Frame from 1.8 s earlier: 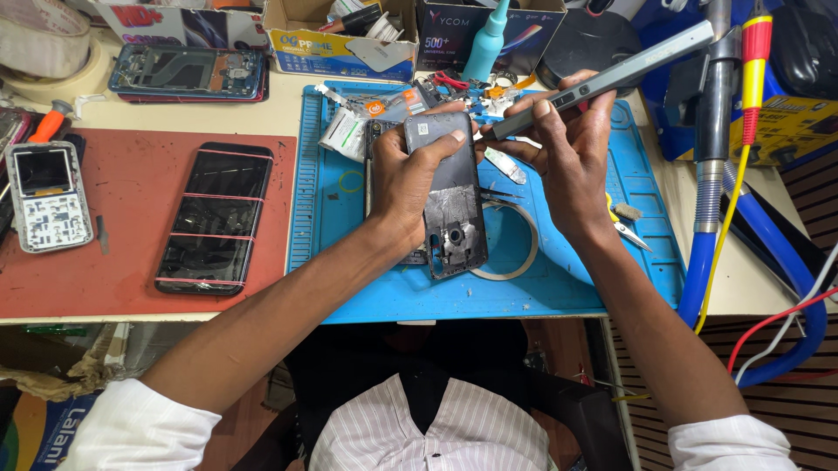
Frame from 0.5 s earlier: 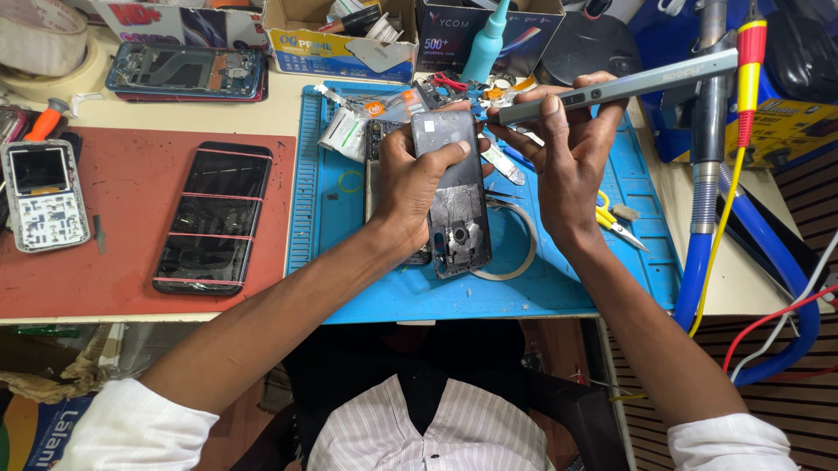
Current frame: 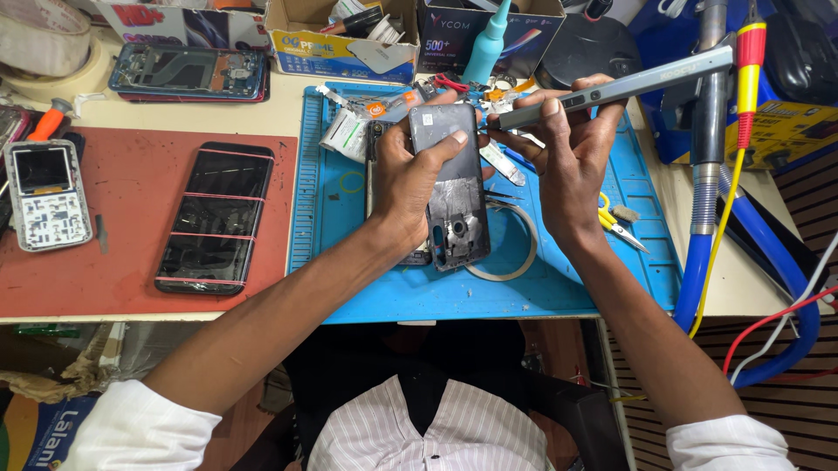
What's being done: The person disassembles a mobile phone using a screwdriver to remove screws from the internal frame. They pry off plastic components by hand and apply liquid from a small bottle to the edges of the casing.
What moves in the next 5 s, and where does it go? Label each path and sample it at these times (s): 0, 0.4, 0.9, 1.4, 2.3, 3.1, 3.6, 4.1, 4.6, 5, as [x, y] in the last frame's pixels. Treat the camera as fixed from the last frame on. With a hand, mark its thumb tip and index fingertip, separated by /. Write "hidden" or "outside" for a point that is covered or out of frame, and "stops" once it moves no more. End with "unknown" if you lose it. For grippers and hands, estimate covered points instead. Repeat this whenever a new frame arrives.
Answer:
left hand: [460, 139]/[458, 99] [463, 143]/[475, 126] stops

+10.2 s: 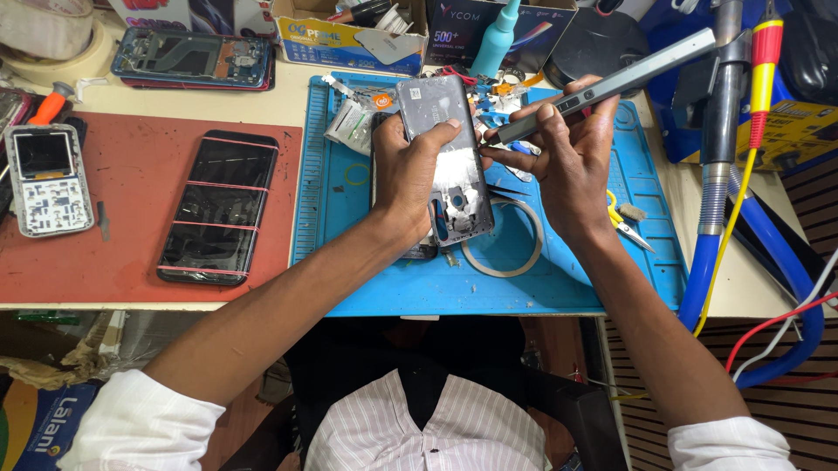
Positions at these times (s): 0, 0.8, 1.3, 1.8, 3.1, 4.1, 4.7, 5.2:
dark grey phone back cover: [445, 160] [444, 159] [446, 160] [455, 153] [445, 139] [438, 138] [437, 138] [430, 132]
left hand: [456, 124]/[466, 116] [454, 126]/[464, 116] [458, 124]/[466, 115] [462, 132]/[459, 101] [460, 126]/[451, 94] [449, 121]/[440, 95] [449, 120]/[440, 92] [440, 113]/[425, 88]

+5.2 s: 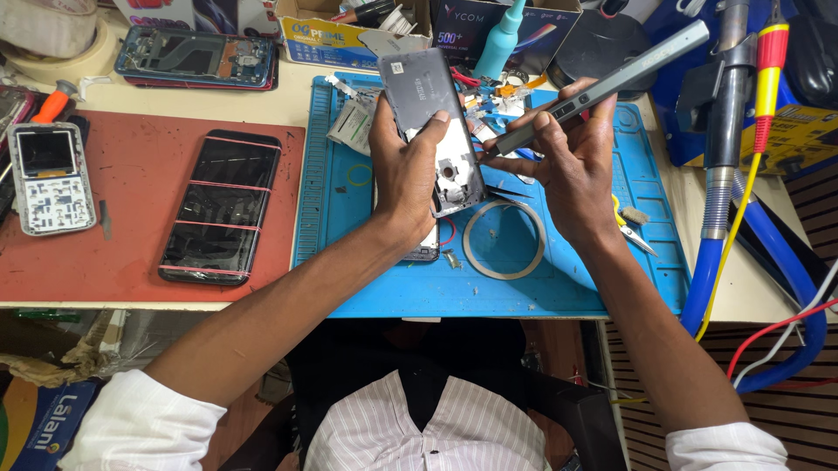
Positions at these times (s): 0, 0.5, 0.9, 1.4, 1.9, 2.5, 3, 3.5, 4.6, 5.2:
dark grey phone back cover: [433, 132] [423, 127] [425, 117] [418, 114] [419, 114] [412, 114] [407, 114] [406, 110] [430, 121] [423, 126]
grey pen-shaped electric tool: [601, 89] [582, 96] [590, 90] [587, 92] [585, 95] [588, 97] [595, 99] [608, 96] [649, 99] [645, 102]
left hand: [444, 113]/[430, 88] [435, 107]/[416, 80] [438, 99]/[461, 105] [428, 94]/[449, 101] [431, 91]/[447, 102] [418, 91]/[444, 101] [410, 90]/[436, 99] [434, 98]/[447, 88] [509, 165]/[493, 104] [504, 169]/[486, 112]
right hand: [545, 114]/[565, 94] [535, 119]/[552, 94] [540, 116]/[558, 88] [540, 116]/[557, 86] [541, 122]/[557, 89] [543, 120]/[560, 90] [547, 121]/[565, 92] [560, 115]/[578, 89] [606, 100]/[624, 78] [599, 104]/[621, 85]

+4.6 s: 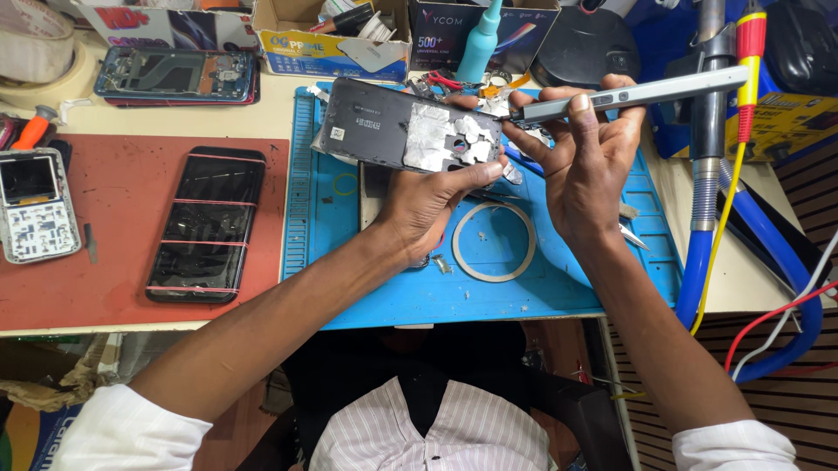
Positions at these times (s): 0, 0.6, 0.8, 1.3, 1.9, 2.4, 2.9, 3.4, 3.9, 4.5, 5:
dark grey phone back cover: [411, 128] [405, 133] [405, 133] [402, 133] [398, 133] [396, 134] [396, 134] [396, 134] [394, 134] [387, 129] [386, 130]
grey pen-shaped electric tool: [628, 96] [624, 99] [624, 100] [622, 102] [613, 106] [611, 106] [610, 107] [607, 108] [605, 108] [599, 106] [598, 106]
left hand: [492, 169]/[473, 108] [488, 172]/[467, 116] [488, 171]/[465, 114] [484, 172]/[462, 115] [481, 166]/[456, 107] [481, 165]/[456, 113] [480, 166]/[454, 112] [479, 166]/[452, 113] [479, 165]/[451, 109] [472, 157]/[444, 102] [471, 157]/[445, 107]
right hand: [585, 99]/[604, 76] [578, 103]/[600, 83] [579, 103]/[600, 84] [575, 105]/[596, 86] [568, 110]/[587, 91] [566, 110]/[585, 91] [564, 110]/[582, 95] [561, 111]/[582, 95] [561, 110]/[580, 98] [554, 110]/[574, 95] [553, 110]/[573, 97]

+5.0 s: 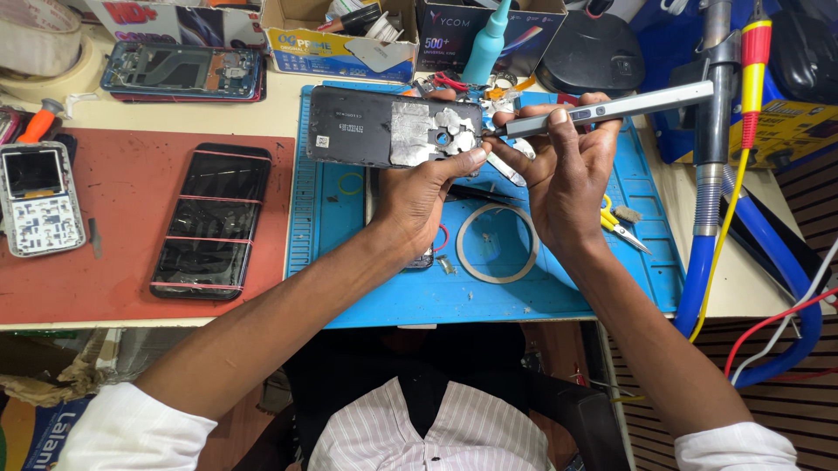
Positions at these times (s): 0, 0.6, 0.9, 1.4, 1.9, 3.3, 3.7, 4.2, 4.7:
left hand: [478, 158]/[453, 108] [480, 157]/[452, 104] [480, 159]/[452, 103] [470, 133]/[453, 103] [462, 133]/[448, 102] stops
right hand: [561, 112]/[581, 99] [561, 113]/[580, 100] [560, 113]/[578, 103] [561, 114]/[578, 104] [558, 116]/[575, 105] [554, 122]/[572, 108] [551, 122]/[568, 111] stops

